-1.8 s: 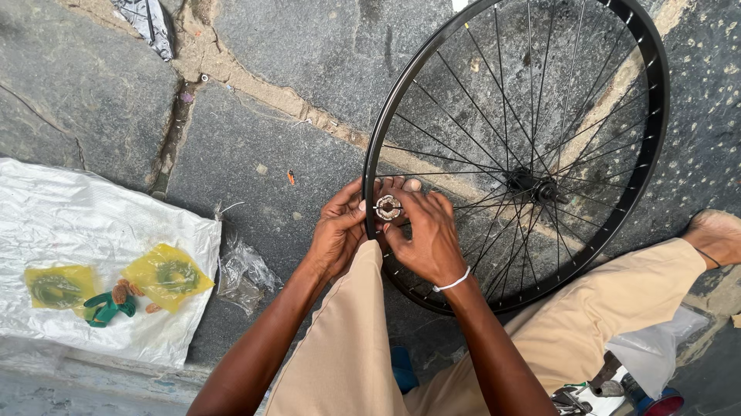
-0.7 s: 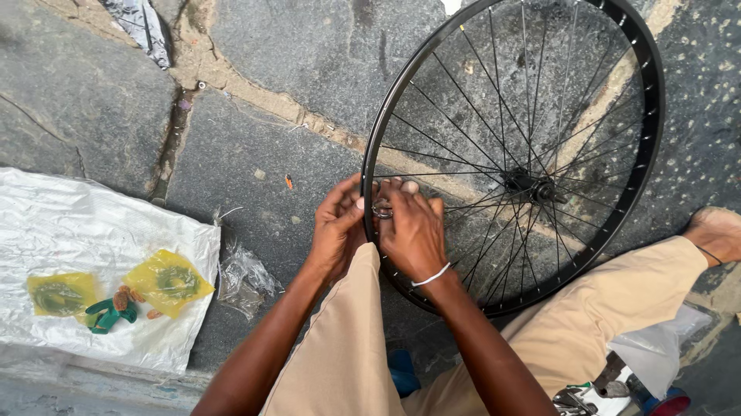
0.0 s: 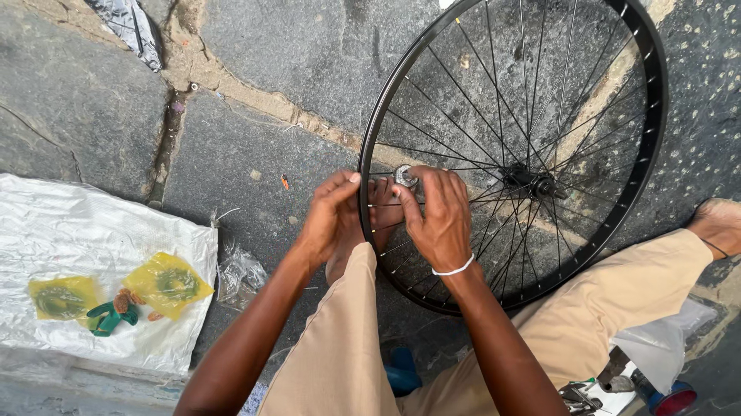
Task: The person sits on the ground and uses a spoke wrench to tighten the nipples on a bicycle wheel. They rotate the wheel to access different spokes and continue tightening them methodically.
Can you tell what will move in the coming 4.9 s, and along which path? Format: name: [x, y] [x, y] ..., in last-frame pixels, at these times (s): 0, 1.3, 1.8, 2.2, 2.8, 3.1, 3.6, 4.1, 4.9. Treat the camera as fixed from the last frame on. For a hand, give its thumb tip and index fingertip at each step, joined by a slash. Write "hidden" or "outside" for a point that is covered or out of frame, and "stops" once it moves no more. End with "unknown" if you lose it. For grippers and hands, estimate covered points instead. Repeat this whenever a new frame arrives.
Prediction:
round silver spoke wrench: [405, 177] [384, 185] [381, 188] [381, 181] [378, 187] [378, 186] [381, 182] [379, 188] [381, 179]
left hand: [354, 181]/[360, 181] [361, 179]/[367, 186] [359, 183]/[363, 190] [359, 178]/[360, 191] [356, 181]/[357, 193] [357, 182]/[358, 194] [358, 176]/[359, 185] [358, 174]/[362, 187] [345, 161]/[358, 172]
right hand: [398, 189]/[414, 174] [394, 192]/[396, 159] [389, 200]/[388, 186] [387, 196]/[397, 176] [384, 201]/[390, 190] [384, 198]/[388, 187] [383, 196]/[387, 159] [384, 194]/[385, 178] [381, 187]/[391, 176]

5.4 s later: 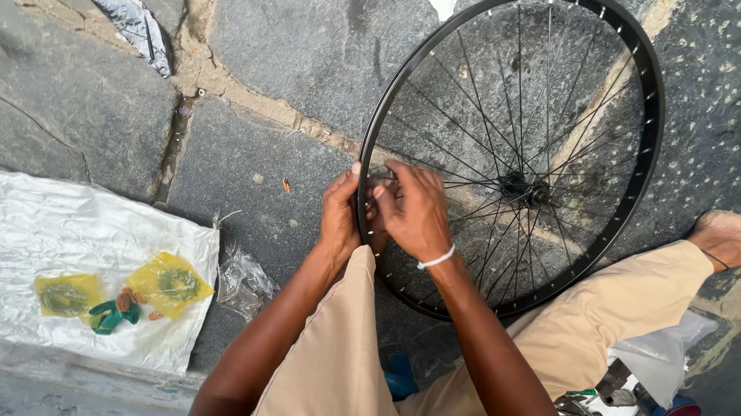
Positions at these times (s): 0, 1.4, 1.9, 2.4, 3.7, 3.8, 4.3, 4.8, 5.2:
round silver spoke wrench: [380, 181] [380, 189] [377, 187] [379, 190] [378, 191] [378, 192] [408, 183] [390, 188] [381, 190]
left hand: [354, 170]/[364, 177] [356, 175]/[374, 181] [360, 174]/[378, 186] [360, 179]/[374, 179] [358, 172]/[369, 182] [344, 163]/[361, 174] [356, 187]/[354, 177] [355, 177]/[366, 188] [359, 182]/[371, 183]
right hand: [382, 191]/[389, 166] [388, 196]/[391, 169] [384, 203]/[386, 190] [378, 204]/[384, 175] [382, 190]/[385, 175] [380, 203]/[387, 187] [407, 194]/[418, 187] [391, 193]/[399, 175] [381, 203]/[390, 186]

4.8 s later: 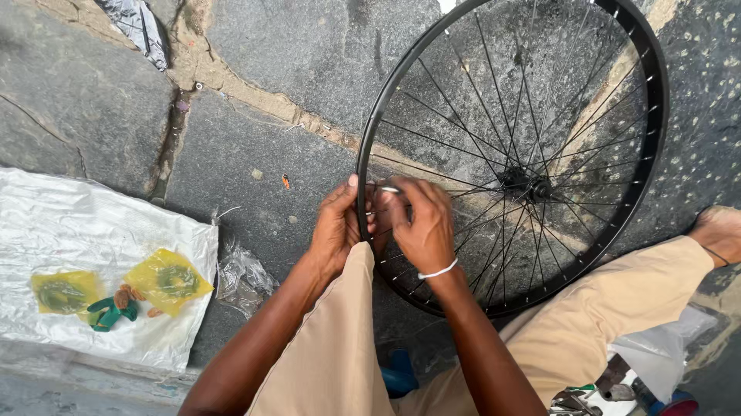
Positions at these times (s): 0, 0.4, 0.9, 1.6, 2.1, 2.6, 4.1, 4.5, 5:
round silver spoke wrench: [388, 190] [378, 191] [378, 192] [373, 202] [375, 192] [377, 194] [376, 193] [395, 213] [384, 192]
right hand: [389, 195]/[396, 177] [379, 205]/[387, 187] [389, 202]/[390, 172] [378, 208]/[379, 192] [381, 210]/[377, 174] [382, 206]/[387, 192] [376, 207]/[387, 187] [388, 218]/[396, 210] [381, 203]/[391, 178]

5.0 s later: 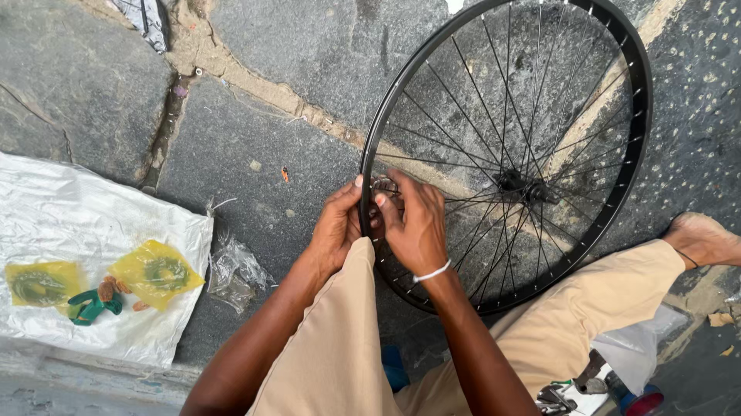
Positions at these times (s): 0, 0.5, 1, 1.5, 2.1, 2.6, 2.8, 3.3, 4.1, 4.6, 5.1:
left hand: [358, 181]/[371, 186] [356, 182]/[371, 183] [359, 183]/[377, 182] [358, 184]/[371, 179] [358, 183]/[374, 184] [359, 184]/[378, 183] [359, 183]/[375, 185] [357, 180]/[377, 180] [358, 170]/[353, 160] [350, 173]/[356, 178] [350, 173]/[354, 179]
right hand: [381, 198]/[391, 174] [375, 208]/[380, 180] [386, 199]/[393, 170] [379, 204]/[381, 187] [378, 213]/[385, 181] [383, 207]/[391, 193] [378, 205]/[386, 173] [384, 202]/[385, 190] [397, 190]/[408, 183] [379, 193]/[383, 160] [378, 182]/[375, 175]

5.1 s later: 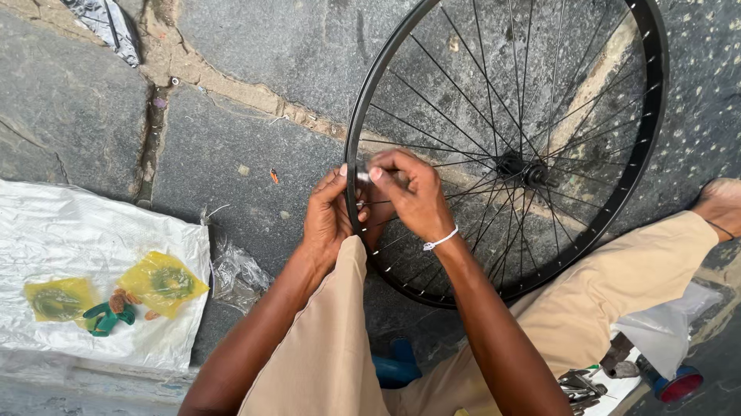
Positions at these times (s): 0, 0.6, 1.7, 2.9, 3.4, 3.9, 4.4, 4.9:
round silver spoke wrench: [366, 176] [369, 176] [386, 182] [370, 174] [378, 172] stops
left hand: [343, 169]/[349, 175] [347, 170]/[353, 178] [349, 150]/[355, 154] [352, 164]/[367, 164] [354, 163]/[368, 162] [357, 160]/[371, 166] stops
right hand: [372, 176]/[369, 170] [375, 187]/[378, 146] [389, 188]/[387, 178] [377, 186]/[380, 174] [375, 195]/[378, 160] [381, 185]/[394, 167] [387, 189]/[382, 151] [379, 179]/[379, 160]

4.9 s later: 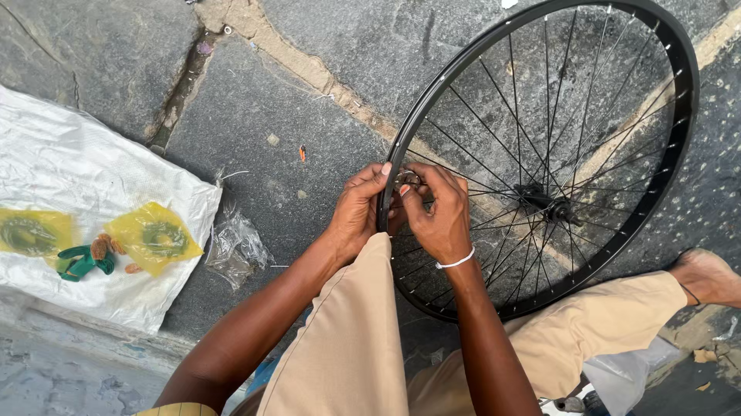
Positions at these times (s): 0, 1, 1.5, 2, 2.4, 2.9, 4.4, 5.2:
round silver spoke wrench: [406, 181] [405, 184] [405, 179] [404, 182] [399, 186] [419, 179] [391, 178] [393, 181]
left hand: [385, 168]/[393, 174] [388, 168]/[395, 176] [384, 165]/[395, 175] [381, 166]/[388, 175] [388, 162]/[384, 140] [374, 167]/[375, 156] [368, 169]/[373, 176] [371, 176]/[374, 179]
right hand: [404, 189]/[407, 171] [412, 194]/[412, 175] [401, 198]/[409, 167] [398, 197]/[411, 171] [403, 193]/[407, 175] [410, 187]/[426, 180] [397, 192]/[398, 180] [391, 192]/[399, 161]

